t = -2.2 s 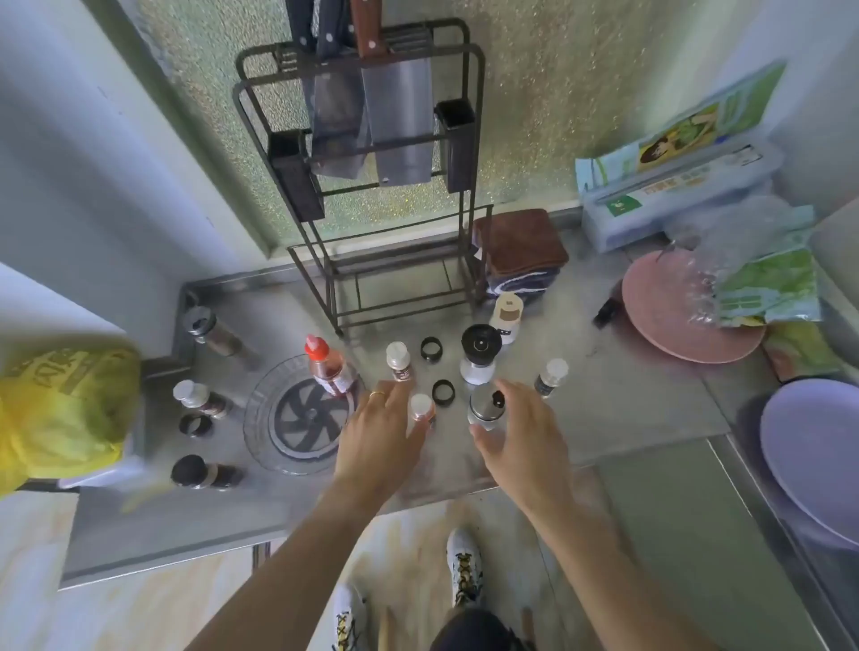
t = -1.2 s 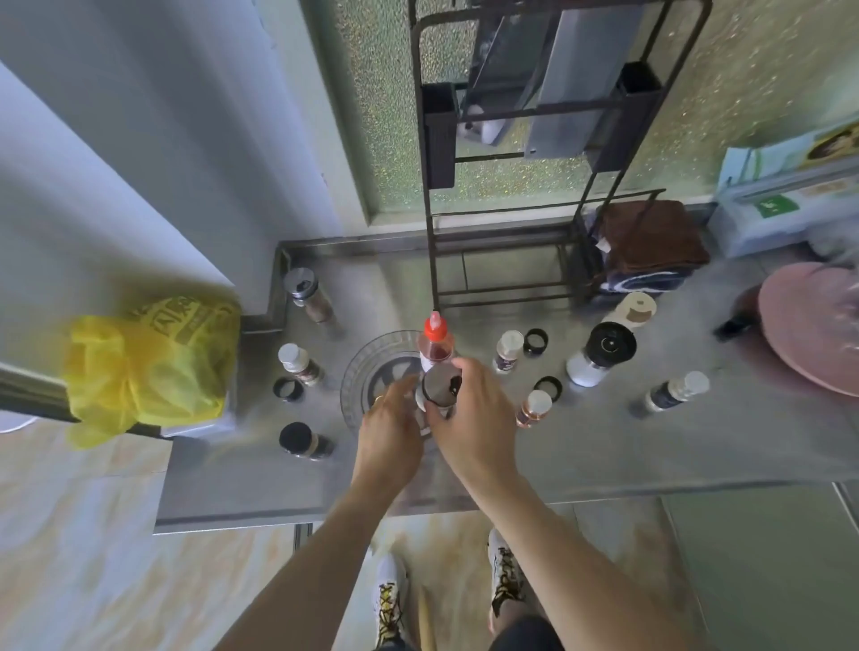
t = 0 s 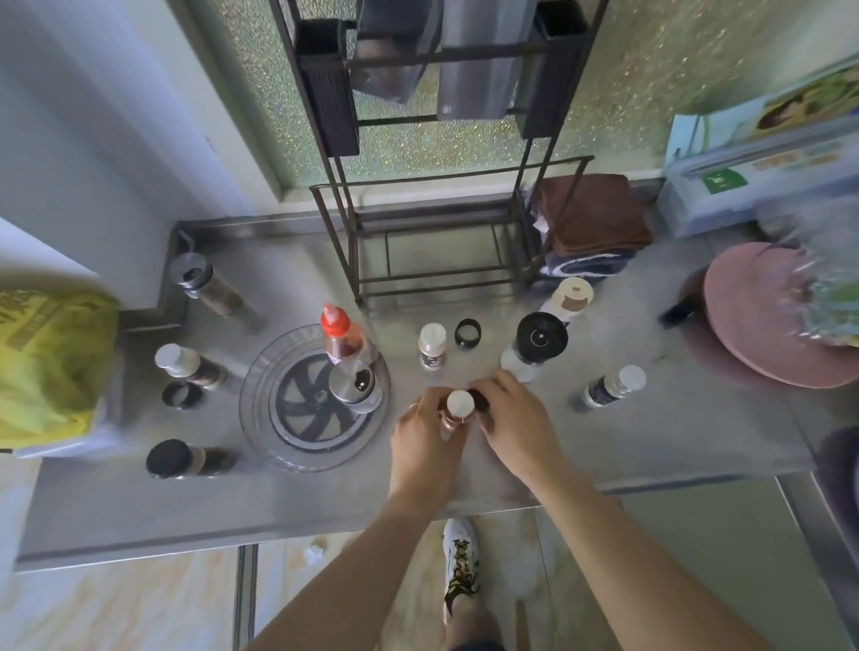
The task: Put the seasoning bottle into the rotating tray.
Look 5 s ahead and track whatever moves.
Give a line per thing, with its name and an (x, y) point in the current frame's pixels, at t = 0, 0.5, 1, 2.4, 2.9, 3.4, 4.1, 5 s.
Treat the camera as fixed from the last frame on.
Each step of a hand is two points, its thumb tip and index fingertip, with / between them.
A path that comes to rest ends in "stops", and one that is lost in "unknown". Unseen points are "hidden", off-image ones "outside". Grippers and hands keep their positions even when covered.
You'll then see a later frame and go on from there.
small orange spice bottle: (456, 409) (464, 409) (469, 410) (464, 411) (430, 415) (328, 431) (354, 411) (354, 411)
black screw cap: (478, 400) (489, 396) (484, 399) (485, 404) (448, 410) (333, 420) (349, 405) (349, 405)
small labelled spice bottle: (432, 346) (432, 346) (432, 346) (432, 346) (432, 346) (432, 346) (432, 346) (445, 397)
black screw cap: (467, 333) (467, 333) (467, 333) (467, 333) (467, 333) (467, 333) (467, 333) (478, 368)
left hand: (465, 419)/(455, 399) (473, 421)/(471, 402) (472, 421)/(471, 397) (471, 427)/(469, 392) (431, 435)/(426, 405) (347, 439)/(325, 418) (431, 373)/(409, 314) (467, 404)/(453, 371)
right hand: (480, 410)/(472, 396) (494, 418)/(480, 382) (487, 413)/(470, 387) (467, 397)/(513, 408) (434, 434)/(445, 403) (401, 447)/(397, 416) (453, 343)/(459, 300) (475, 396)/(486, 349)

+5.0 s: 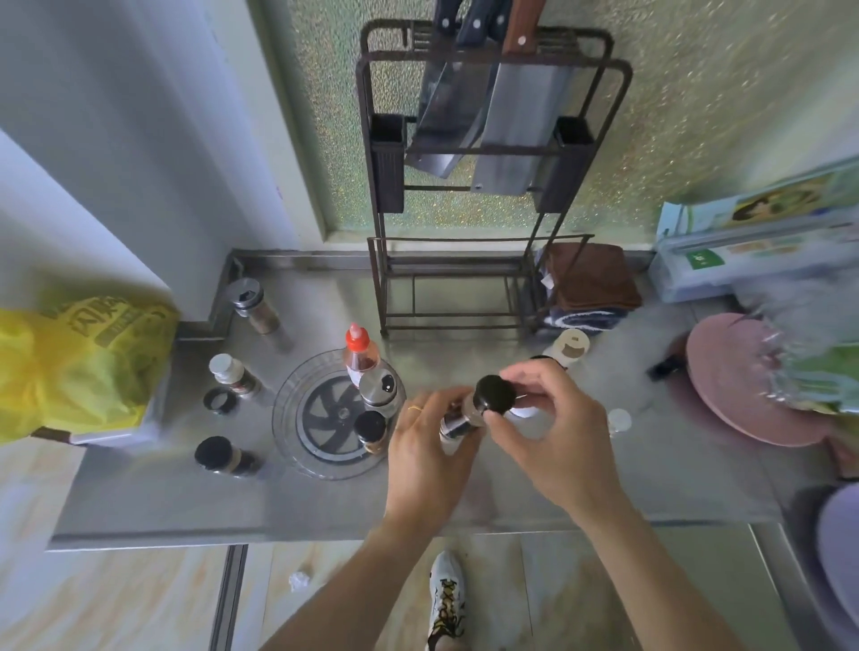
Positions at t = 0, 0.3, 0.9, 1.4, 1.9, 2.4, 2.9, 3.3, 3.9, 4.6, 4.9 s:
small labelled spice bottle: (460, 419) (460, 425) (451, 442) (436, 440) (406, 450) (342, 456) (364, 447) stops
black screw cap: (494, 393) (496, 412) (482, 433) (467, 426) (424, 439) (343, 445) (362, 442) stops
white grinder with wide black top: (534, 383) (534, 383) (534, 383) (534, 383) (534, 383) (534, 383) (534, 383) (534, 383) (538, 400) (260, 418) (288, 424)
small black-label spice bottle: (616, 421) (616, 421) (616, 421) (616, 421) (616, 421) (616, 421) (616, 421) (609, 424) (598, 429) (308, 429) (324, 446)
left hand: (481, 425)/(472, 396) (476, 443)/(476, 404) (464, 458)/(464, 422) (453, 456)/(449, 421) (414, 464)/(405, 436) (347, 469)/(339, 442) (366, 470)/(331, 420) (528, 432)/(525, 374) (556, 419)/(532, 388) (286, 442)/(254, 405) (304, 449)/(280, 411)
right hand: (491, 416)/(502, 378) (504, 435)/(492, 393) (463, 431)/(508, 440) (442, 435)/(484, 422) (406, 466)/(412, 422) (344, 481)/(354, 452) (370, 472)/(376, 449) (566, 401)/(586, 372) (587, 431)/(604, 418) (304, 444)/(301, 421) (318, 458)/(317, 410)

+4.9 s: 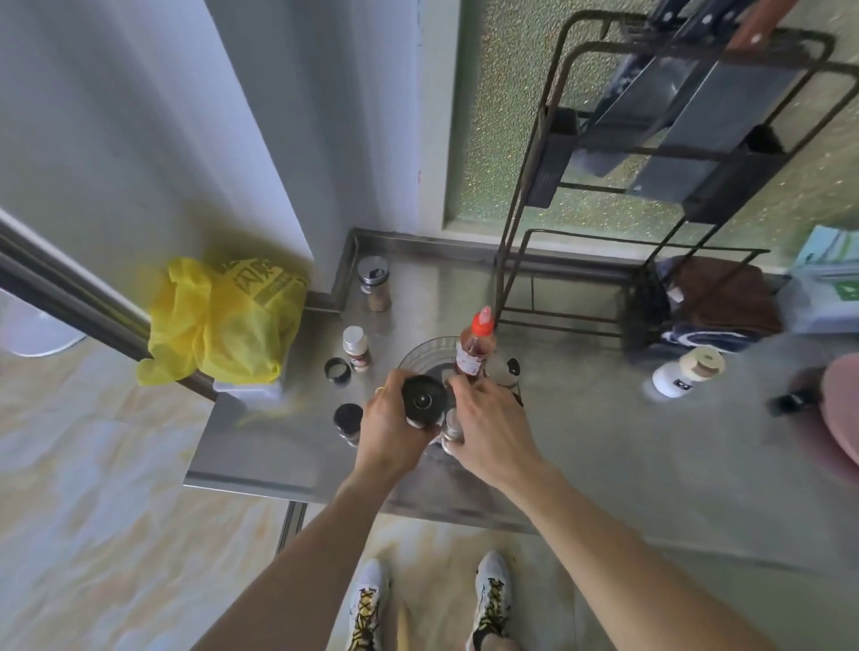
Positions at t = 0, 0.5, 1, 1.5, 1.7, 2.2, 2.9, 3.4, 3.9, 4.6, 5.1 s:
white grinder with wide black top: (421, 401) (432, 416) stops
small black-label spice bottle: (452, 428) (462, 441) (462, 441) (462, 441) (462, 441) (462, 441) (462, 441) (462, 441) (465, 445) (471, 448) (473, 446)
black screw cap: (797, 400) (797, 400) (797, 400) (797, 400) (782, 404) (627, 333) (511, 407) (495, 422) (473, 434) (482, 439) (485, 437)
white bottle with beige cap: (687, 372) (687, 372) (687, 372) (703, 367) (706, 369) (600, 297) (466, 384) (467, 392) stops
left hand: (439, 428)/(419, 388) (466, 439)/(441, 346) (741, 404)/(721, 356) (721, 385)/(700, 349) (724, 382)/(702, 352) (638, 312)/(597, 277) (461, 398)/(461, 372) (451, 410)/(453, 381) (482, 461)/(464, 431) (476, 457)/(473, 438) (481, 455)/(478, 434)
right hand: (450, 438)/(453, 392) (472, 429)/(486, 386) (783, 437)/(804, 414) (793, 404)/(796, 385) (779, 411)/(787, 392) (611, 349)/(621, 307) (508, 428)/(508, 393) (491, 444)/(489, 406) (474, 454)/(465, 425) (475, 463)/(488, 426) (476, 462)/(482, 427)

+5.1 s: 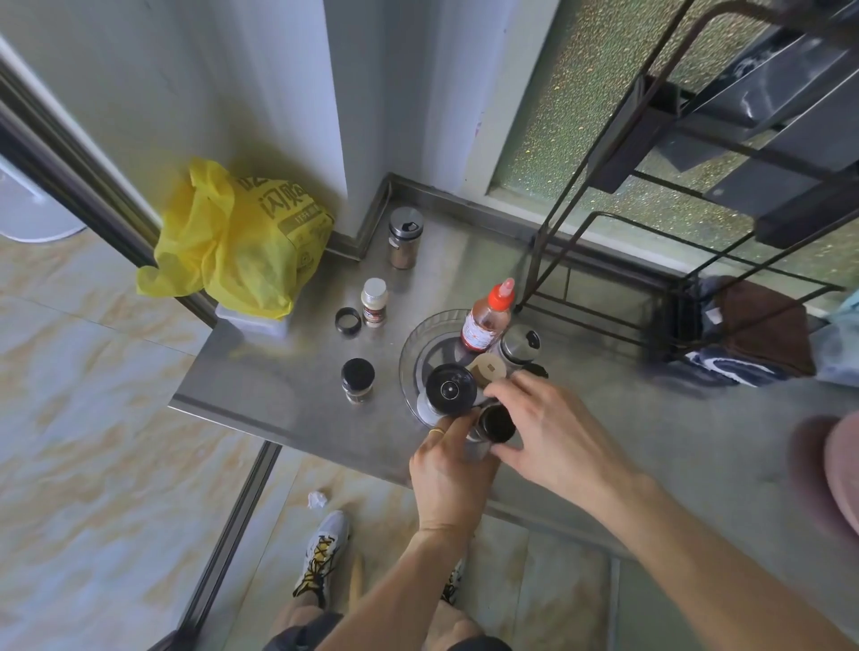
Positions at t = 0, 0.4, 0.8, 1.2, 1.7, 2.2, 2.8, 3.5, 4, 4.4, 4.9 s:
black screw cap: (497, 421) (497, 421) (497, 421) (492, 420) (476, 420) stops
small glass spice bottle: (357, 381) (357, 381) (357, 381) (357, 381) (357, 381) (354, 390) (378, 316) (375, 342) (384, 352) (392, 350) (399, 341)
black screw cap: (357, 373) (357, 373) (357, 373) (357, 373) (357, 373) (360, 374) (419, 327) (390, 329) (399, 335) (409, 333) (419, 322)
left hand: (491, 440)/(489, 417) (486, 437)/(489, 423) (484, 438)/(486, 431) (483, 435)/(478, 435) (449, 458)/(444, 433) (362, 398)/(353, 368) (397, 350)/(397, 328) (386, 344)/(373, 321) (389, 355)/(379, 336) (401, 353)/(390, 334) (410, 340)/(402, 322)
right hand: (484, 446)/(498, 411) (479, 438)/(496, 403) (480, 437)/(511, 411) (492, 442)/(496, 408) (491, 450)/(493, 408) (353, 385)/(353, 340) (405, 334)/(410, 314) (387, 337)/(369, 310) (361, 339)/(387, 307) (372, 334)/(408, 310) (394, 334)/(412, 307)

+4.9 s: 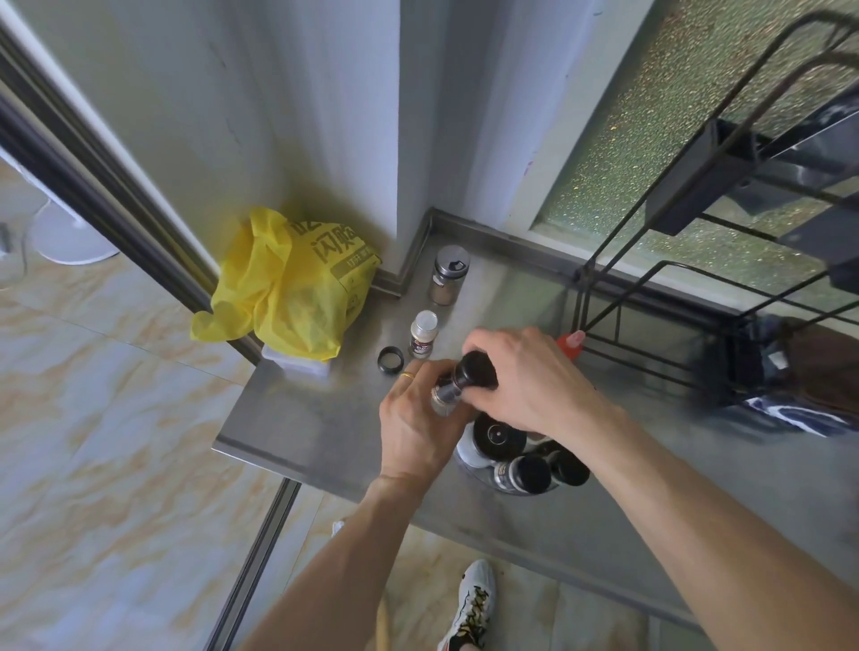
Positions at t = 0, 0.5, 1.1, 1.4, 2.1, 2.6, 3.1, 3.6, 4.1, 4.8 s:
clear round rotating tray: (510, 446) (504, 424) (503, 419) (513, 434) stops
small glass spice bottle: (451, 388) (472, 395) (479, 456) (493, 461) (526, 473) stops
black screw cap: (474, 370) (486, 383) (486, 451) (501, 456) (536, 470) stops
small red-and-white-label spice bottle: (423, 334) (423, 334) (423, 334) (423, 334) (344, 373) (396, 385) (487, 410) (499, 432) (495, 437) (495, 420)
black screw cap: (389, 360) (389, 360) (389, 360) (389, 360) (385, 358) (421, 353) (526, 393) (541, 422) (537, 428) (526, 407)
left hand: (468, 392)/(459, 373) (435, 411)/(444, 392) (442, 457)/(455, 458) (402, 373)/(387, 357) (370, 377)/(348, 354) (419, 393)/(405, 356) (512, 427)/(503, 376) (531, 452)/(516, 402) (534, 454)/(516, 406) (516, 439)/(505, 383)
right hand: (454, 388)/(471, 358) (480, 387)/(495, 366) (487, 456)/(492, 414) (454, 438)/(475, 404) (384, 371)/(390, 332) (410, 366)/(439, 349) (531, 424)/(513, 382) (526, 445)/(549, 414) (519, 432)/(550, 419) (517, 424)/(524, 394)

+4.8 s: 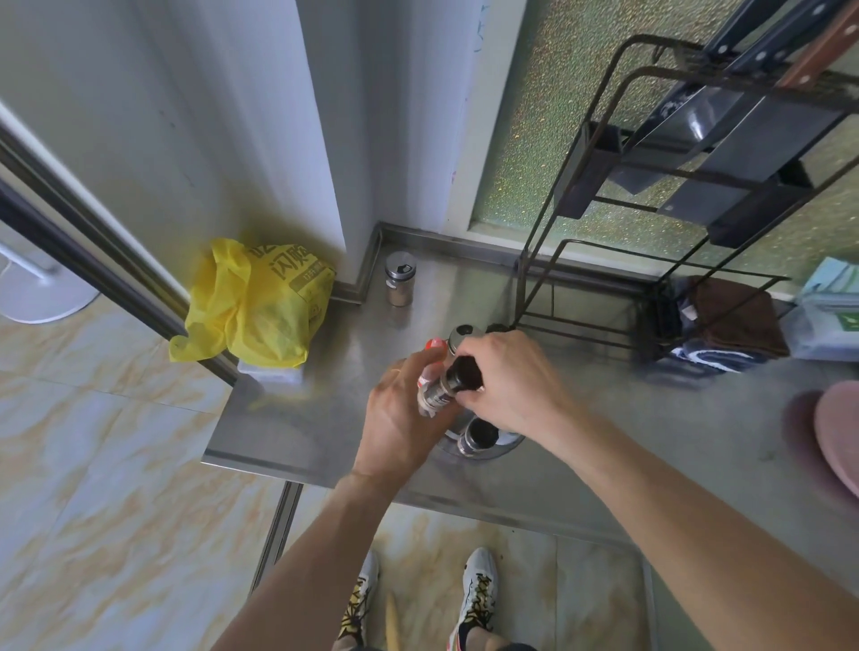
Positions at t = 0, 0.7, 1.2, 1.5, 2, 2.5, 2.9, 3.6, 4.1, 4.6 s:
clear round rotating tray: (483, 419) (483, 419) (483, 419) (483, 419) (483, 419) (483, 419) (483, 419) (467, 405) (472, 413) (445, 367)
small red-and-white-label spice bottle: (443, 389) (449, 435) (465, 439) stops
black screw cap: (464, 373) (454, 429) (473, 432) stops
steel-lidded shaker of brown spice: (400, 278) (400, 278) (402, 273) (395, 277) (407, 310) (461, 318) (501, 350) (456, 399) (466, 404) (466, 404)
left hand: (459, 400)/(443, 355) (387, 401)/(397, 379) (409, 286)/(407, 251) (413, 289)/(402, 251) (427, 337)/(392, 273) (476, 349)/(443, 281) (410, 361)/(424, 303) (411, 414)/(410, 398) (417, 413)/(420, 398) (403, 368)/(401, 354)
right hand: (457, 387)/(460, 362) (448, 438)/(454, 405) (477, 412)/(484, 389) (462, 356)/(476, 324) (383, 310)/(444, 302) (443, 299)/(512, 312) (484, 351)/(510, 325) (453, 399)/(469, 373) (533, 439)/(530, 420) (488, 388)/(489, 367)

